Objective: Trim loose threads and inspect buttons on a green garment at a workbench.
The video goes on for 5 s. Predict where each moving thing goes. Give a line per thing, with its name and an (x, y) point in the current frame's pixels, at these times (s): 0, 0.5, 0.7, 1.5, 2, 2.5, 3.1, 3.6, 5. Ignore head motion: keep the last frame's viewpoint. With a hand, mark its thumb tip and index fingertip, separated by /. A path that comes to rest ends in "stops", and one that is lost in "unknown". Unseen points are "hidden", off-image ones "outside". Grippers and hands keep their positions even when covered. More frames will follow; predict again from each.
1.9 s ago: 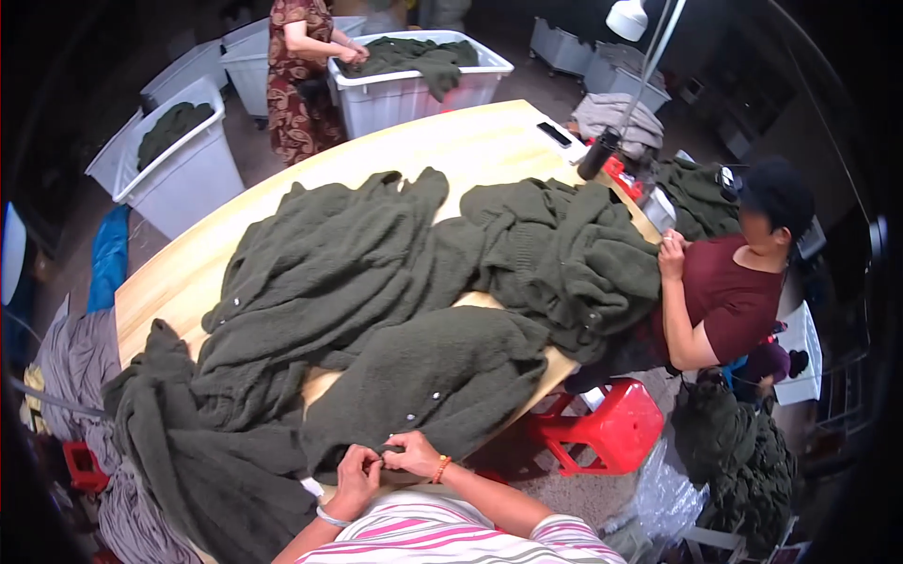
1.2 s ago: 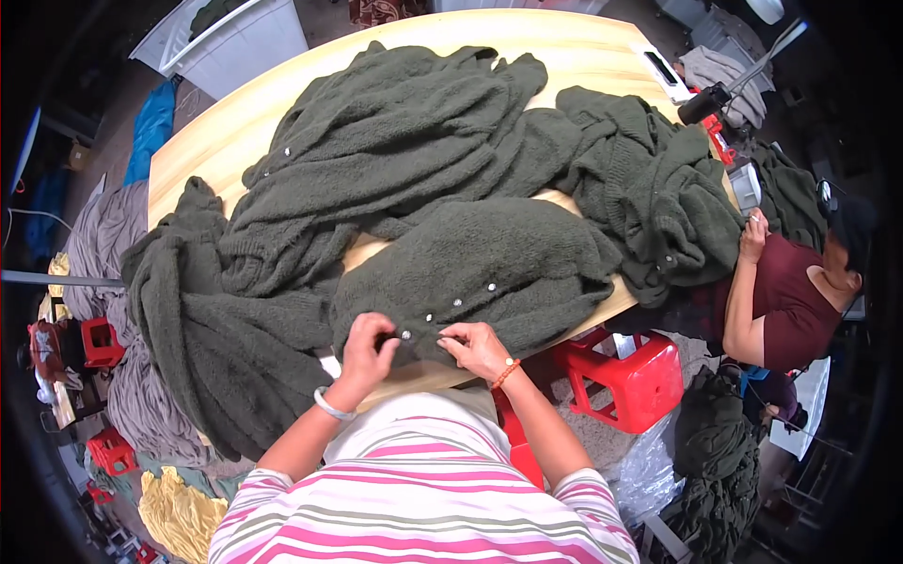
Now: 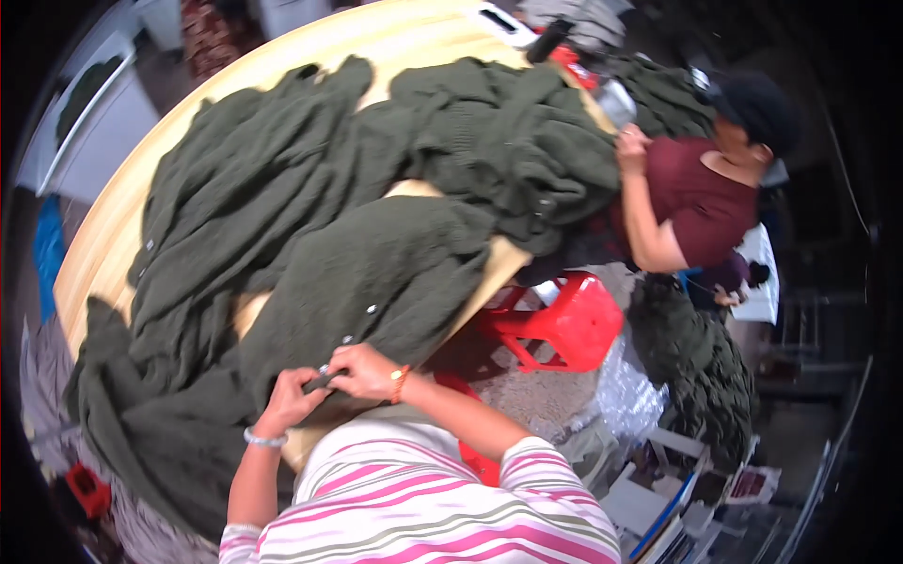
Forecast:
dark green knit cardigan: (367, 296) (369, 284) (366, 284) (377, 271) (385, 270) (389, 272) (389, 271) (387, 269) (370, 290)
left hand: (324, 391)/(321, 387) (327, 363)/(326, 352) (324, 358)/(323, 353) (323, 351)/(322, 349) (321, 349)/(318, 355) (322, 356)/(323, 360) (328, 373)/(330, 369) (327, 370)/(327, 368) (333, 378)/(335, 373)
right hand: (335, 385)/(334, 377) (355, 384)/(352, 377) (339, 383)/(337, 378) (340, 373)/(334, 366) (330, 367)/(332, 357) (332, 366)/(332, 354) (337, 370)/(339, 360) (337, 371)/(340, 362) (355, 376)/(349, 370)

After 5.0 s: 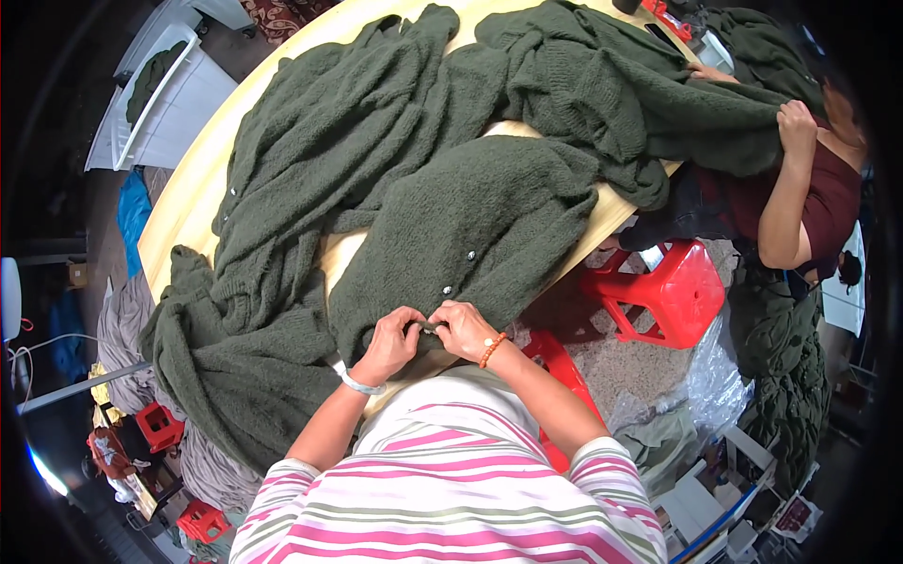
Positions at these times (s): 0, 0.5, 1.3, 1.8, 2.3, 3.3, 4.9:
dark green knit cardigan: (463, 237) (459, 241) (455, 245) (446, 246) (445, 251) (448, 250) (459, 247)
left hand: (416, 326)/(419, 322) (413, 329)/(416, 327) (402, 334)/(395, 333) (430, 337)/(422, 332) (422, 341)/(409, 342) (417, 340)/(419, 329) (434, 312)/(433, 318)

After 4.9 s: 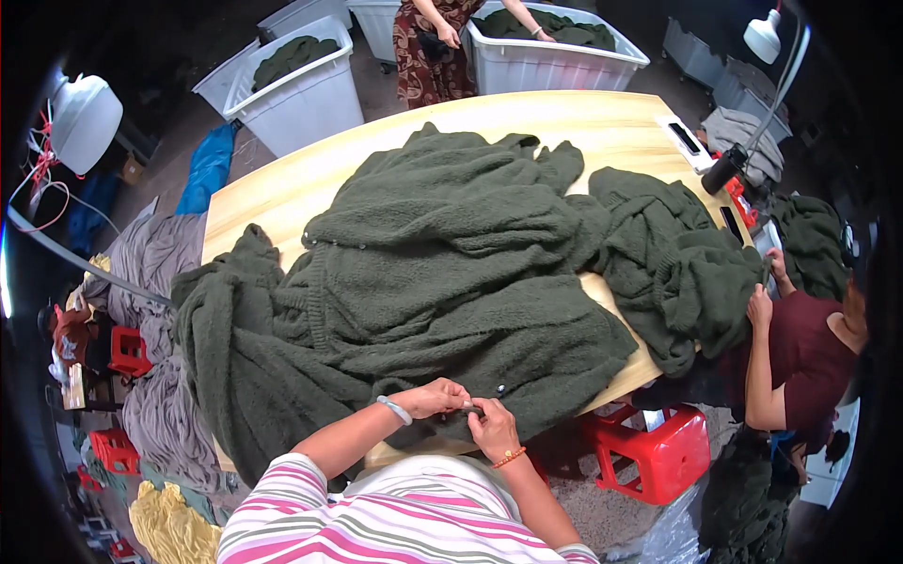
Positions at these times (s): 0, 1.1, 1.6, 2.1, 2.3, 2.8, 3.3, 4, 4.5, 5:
left hand: (471, 404)/(467, 408) (459, 408)/(461, 406) (457, 410)/(461, 407) (455, 411)/(460, 410) (458, 410)/(460, 407) (450, 413)/(452, 406) (487, 427)/(472, 422) (483, 429)/(483, 422) (501, 393)/(499, 390) (500, 385)/(504, 387)
right hand: (473, 414)/(474, 401) (473, 416)/(472, 406) (476, 417)/(473, 410) (471, 420)/(469, 417) (470, 412)/(469, 421) (497, 423)/(497, 416) (491, 411)/(496, 417) (499, 423)/(497, 418) (516, 414)/(515, 409) (509, 393)/(505, 378)

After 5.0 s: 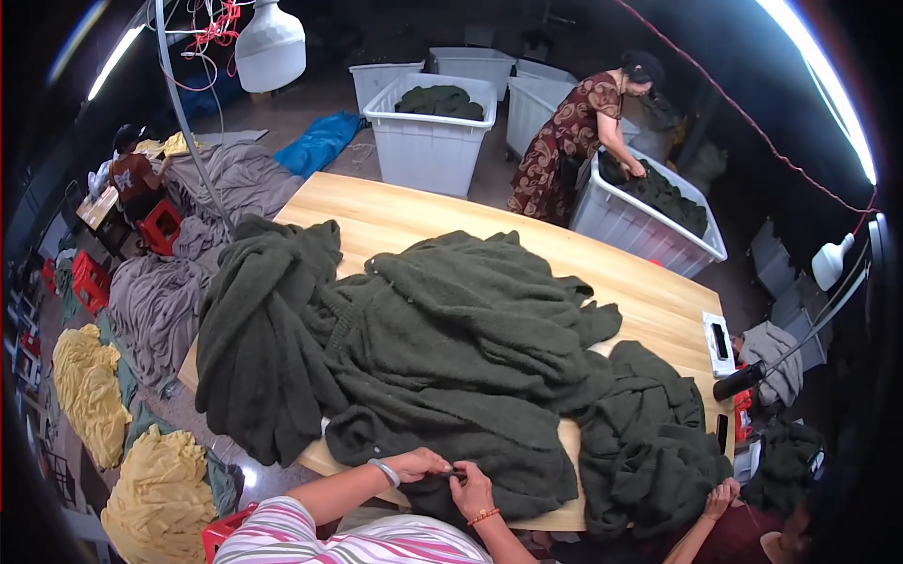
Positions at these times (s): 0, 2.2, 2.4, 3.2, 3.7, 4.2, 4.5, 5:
left hand: (449, 467)/(452, 470) (438, 483)/(441, 479) stops
right hand: (452, 475)/(457, 463) (449, 492)/(450, 485) stops

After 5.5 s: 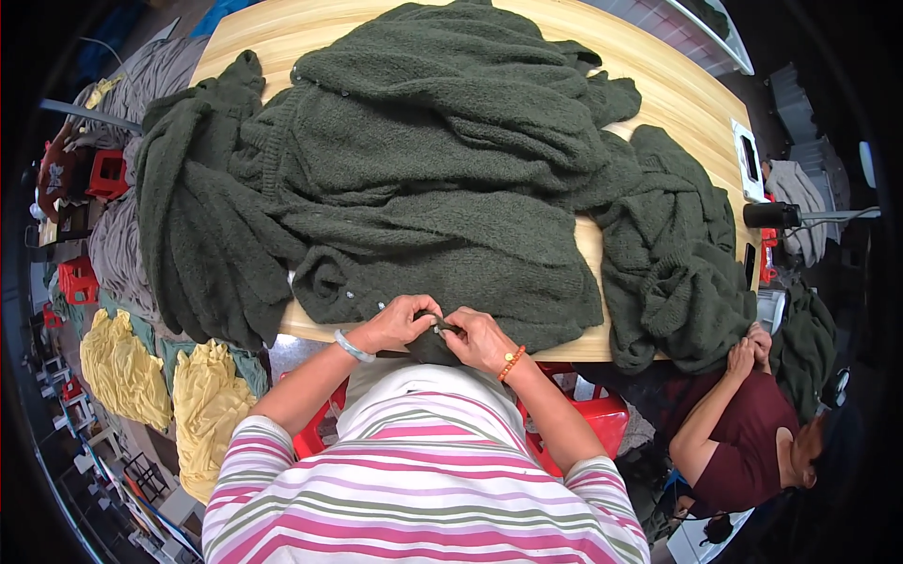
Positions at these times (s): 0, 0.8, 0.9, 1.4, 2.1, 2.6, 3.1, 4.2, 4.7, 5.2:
dark green knit cardigan: (454, 276) (458, 277) (456, 276) (455, 278) (454, 277) (456, 276) (460, 280) (542, 268) (416, 245) (338, 78)
left hand: (431, 321)/(436, 319) (432, 312)/(425, 304) (430, 323)/(423, 317) (437, 332)/(428, 319) (437, 328)/(429, 319) (440, 334)/(435, 328) (425, 342)/(423, 333) (468, 353)/(486, 264) (351, 263)/(357, 222) (195, 236)/(187, 225)
right hand: (448, 332)/(448, 326) (449, 323)/(448, 331) (449, 325)/(446, 331) (442, 330)/(441, 327) (446, 325)/(445, 319) (445, 321)/(446, 322) (451, 336)/(439, 300) (525, 304)/(522, 271) (410, 296)/(401, 241) outside

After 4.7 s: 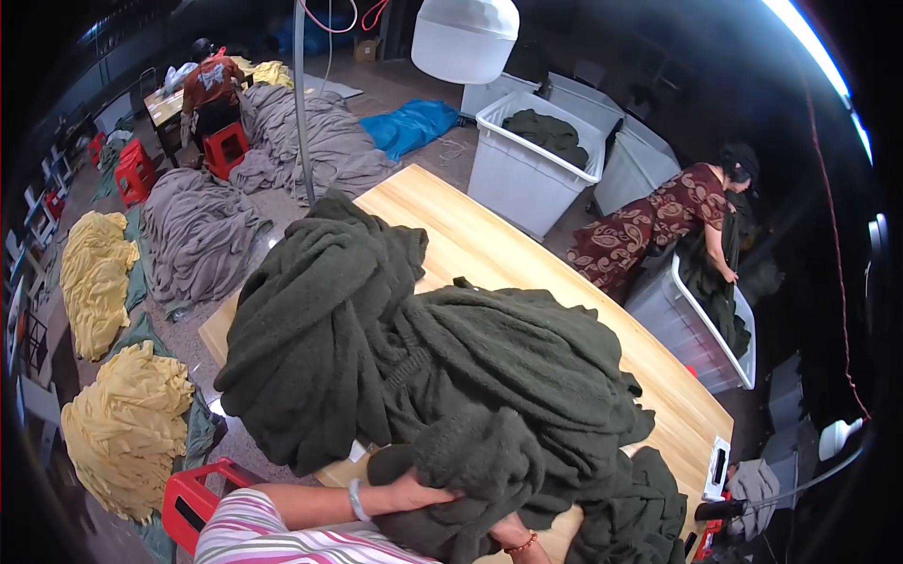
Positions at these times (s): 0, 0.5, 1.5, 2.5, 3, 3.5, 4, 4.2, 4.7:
dark green knit cardigan: (459, 479) (504, 362) (527, 361) stops
dark green knit cardigan: (313, 336) (313, 336) (340, 383) (589, 526) (484, 486) (475, 486) stops
left hand: (453, 489)/(462, 462) (319, 368)/(317, 352) (351, 381)/(374, 352) (557, 470)/(588, 438) (392, 500)/(399, 489) (362, 499)/(376, 486) (424, 493)/(430, 486) (421, 492)/(430, 487) (417, 484)/(416, 481)
right hand: (461, 519)/(468, 481) (552, 256)/(546, 247) (390, 443)/(391, 431) outside (453, 543)/(462, 525) outside/(488, 560) (516, 518)/(526, 501) (433, 499)/(434, 482) (420, 493)/(421, 482)

